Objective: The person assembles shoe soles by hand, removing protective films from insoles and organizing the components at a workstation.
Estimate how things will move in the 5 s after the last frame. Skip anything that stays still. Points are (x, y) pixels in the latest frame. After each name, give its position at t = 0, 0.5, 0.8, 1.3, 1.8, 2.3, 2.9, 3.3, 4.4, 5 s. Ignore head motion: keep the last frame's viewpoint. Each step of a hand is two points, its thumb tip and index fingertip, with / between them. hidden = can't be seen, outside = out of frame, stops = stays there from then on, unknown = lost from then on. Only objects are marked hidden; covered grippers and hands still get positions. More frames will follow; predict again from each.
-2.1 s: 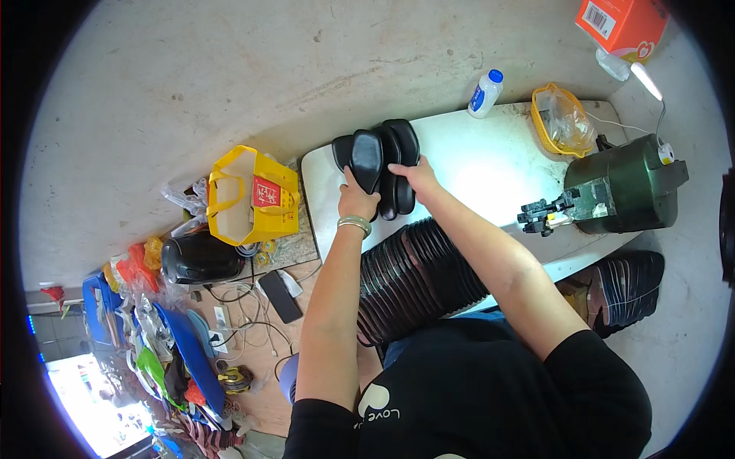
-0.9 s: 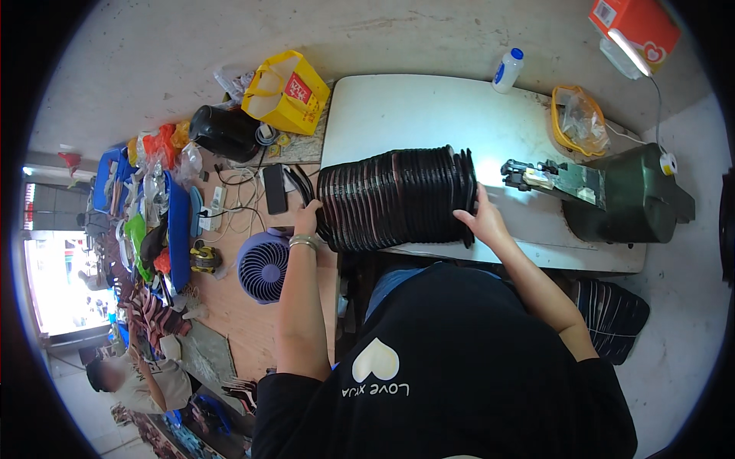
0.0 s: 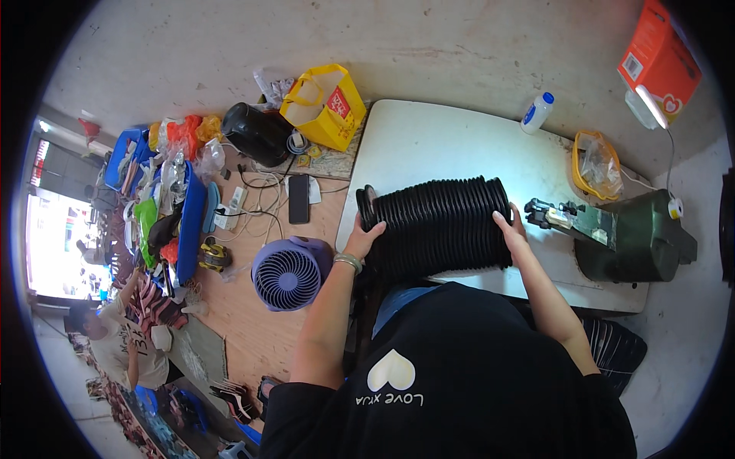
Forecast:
long stack of black insoles: (436, 227) (444, 224) (441, 223) (445, 219) (438, 203) (438, 236) (429, 232) (425, 242) (432, 219) (421, 219)
left hand: (384, 223)/(369, 210) (388, 216)/(372, 209) (394, 229)/(378, 219) (401, 222)/(383, 214) (383, 217)/(374, 202) (386, 272)/(374, 230) (377, 269)/(370, 227) (387, 257)/(388, 235) (389, 206)/(369, 200) (410, 152)/(389, 151)
right hand: (495, 214)/(509, 204) (499, 204)/(503, 197) (501, 203)/(503, 196) (496, 201)/(496, 198) (502, 200)/(500, 186) (495, 272)/(514, 224) (483, 267)/(515, 209) (477, 265)/(509, 213) (471, 228)/(501, 209) (465, 265)/(464, 272)

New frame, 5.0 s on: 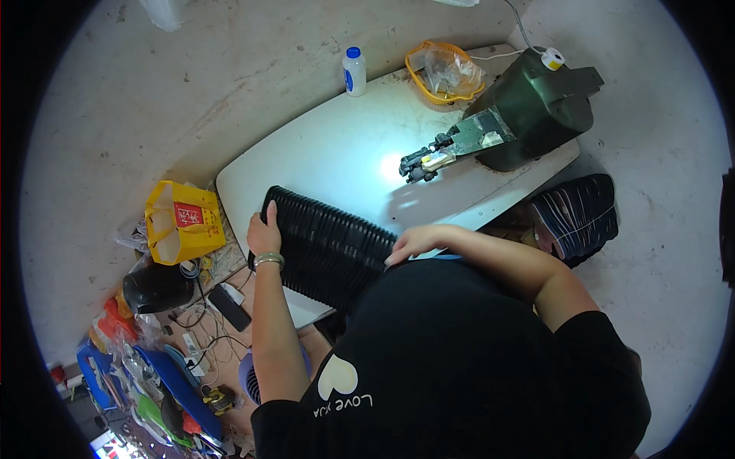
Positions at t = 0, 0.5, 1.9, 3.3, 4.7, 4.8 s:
long stack of black insoles: (325, 249) (325, 254) (328, 263) (314, 234) (313, 240) (313, 240)
white elastic band: hidden hidden (297, 223) (309, 240) (309, 246) (309, 246)
left hand: (272, 203)/(257, 214) (280, 219)/(273, 233) (270, 225)/(278, 229) (265, 263)/(266, 259) (174, 216)/(178, 213) (167, 217)/(171, 214)
right hand: (390, 258)/(396, 259) (431, 217)/(436, 216) (328, 223)/(329, 210) (360, 188)/(365, 172) (412, 204)/(412, 210) (409, 203)/(411, 208)

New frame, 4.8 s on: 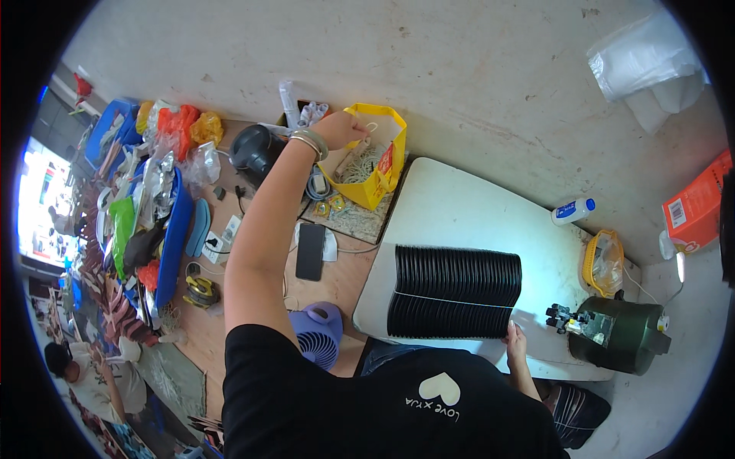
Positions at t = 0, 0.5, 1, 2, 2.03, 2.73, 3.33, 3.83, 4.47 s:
white elastic band: (367, 131) (396, 220) (425, 319) (440, 323) (440, 323) (444, 317) (449, 292) hidden hidden
left hand: (363, 138)/(363, 137) (458, 295)/(465, 295) (375, 283)/(388, 263) (368, 320)/(378, 295) (368, 318)/(378, 294) (376, 309)/(386, 283) (386, 285)/(394, 264) (387, 335)/(392, 317) (387, 150)/(387, 130)
right hand: (512, 322)/(505, 323) (478, 320)/(498, 280) (464, 351)/(456, 349) (500, 335)/(503, 313) (500, 335)/(503, 313) (502, 334)/(501, 314) (501, 310)/(500, 297) (500, 341)/(497, 335) (472, 307)/(471, 287)

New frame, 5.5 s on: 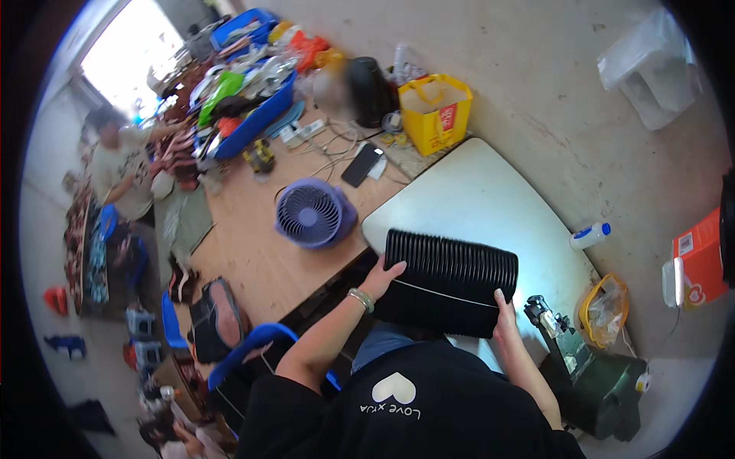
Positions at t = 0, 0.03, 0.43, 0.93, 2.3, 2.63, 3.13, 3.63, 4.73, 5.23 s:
long stack of black insoles: (446, 283) (445, 282) (462, 278) (409, 333) (285, 388) (271, 393) (286, 384) (284, 390) (284, 388) hidden
white elastic band: (446, 295) (446, 296) (482, 332) (435, 376) (282, 394) (270, 395) (283, 384) (279, 390) (274, 393) hidden
left hand: (405, 264)/(399, 250) (402, 264)/(394, 248) (422, 347)/(361, 263) (393, 406)/(318, 353) (258, 342)/(258, 331) (275, 419)/(266, 417) (308, 411)/(311, 420) (314, 416)/(314, 418) (380, 389)/(372, 380) (425, 349)/(420, 334)
right hand: (498, 289)/(499, 282) (499, 289)/(499, 281) (565, 282)/(543, 255) (539, 277)/(507, 254) (309, 417)/(315, 422) (296, 406)/(292, 399) (271, 330)/(272, 312) (388, 361)/(388, 350) (449, 344)/(447, 333) (475, 350)/(478, 336)

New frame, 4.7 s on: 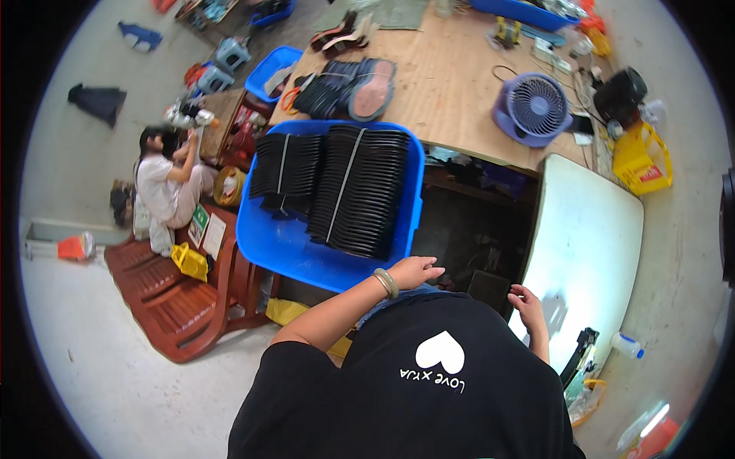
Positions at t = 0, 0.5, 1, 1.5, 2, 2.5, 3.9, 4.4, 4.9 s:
banded bundle of blue-edged insoles: hidden hidden (389, 422) (389, 422) (388, 412) (390, 401) (397, 408) (395, 397) (391, 398)
left hand: (442, 272)/(433, 259) (509, 280)/(508, 266) (537, 314)/(531, 312) (478, 383)/(470, 377) (442, 391)/(439, 366) (451, 400)/(427, 388) (454, 424)/(430, 412) (460, 395)/(440, 391) (454, 404)/(435, 403)
right hand: (509, 296)/(512, 287) (522, 321)/(528, 315) (502, 338)/(508, 343) (411, 399)/(407, 405) (363, 451)/(352, 450) (379, 447)/(370, 441) outside/(376, 442) outside/(375, 441) (369, 452)/(373, 431)

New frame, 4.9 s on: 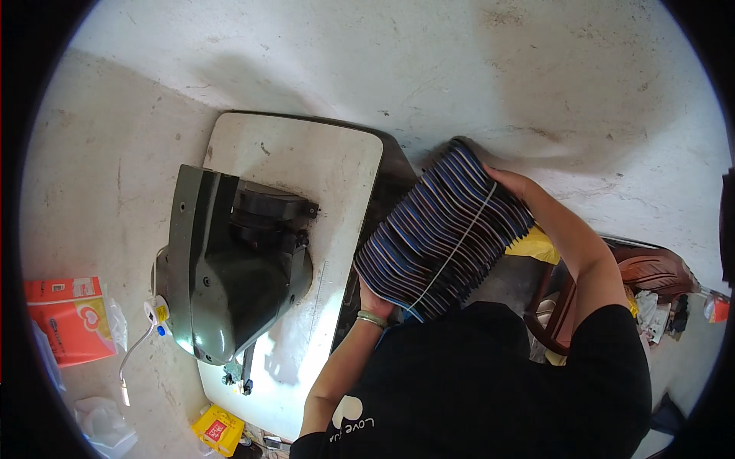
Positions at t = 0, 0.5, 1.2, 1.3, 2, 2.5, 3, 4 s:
banded bundle of blue-edged insoles: (443, 232) (451, 240) (440, 220) (441, 220) (441, 216) (445, 214) (459, 192) (456, 188)
handful of pink-faced insoles: hidden hidden hidden hidden hidden (360, 253) (365, 249) (225, 435)
left hand: (363, 261)/(387, 250) (363, 251)/(388, 242) (346, 249)/(377, 234) (350, 256)/(382, 238) (341, 240)/(379, 223) (333, 263)/(362, 230) (363, 264)/(349, 232) (210, 444)/(204, 431)
right hand: (479, 160)/(469, 181) (518, 198)/(501, 204) (515, 180)/(496, 190) (522, 187)/(501, 197) (379, 206)/(389, 172) (363, 266)/(367, 202) (410, 232)/(404, 216) (425, 214)/(436, 207)

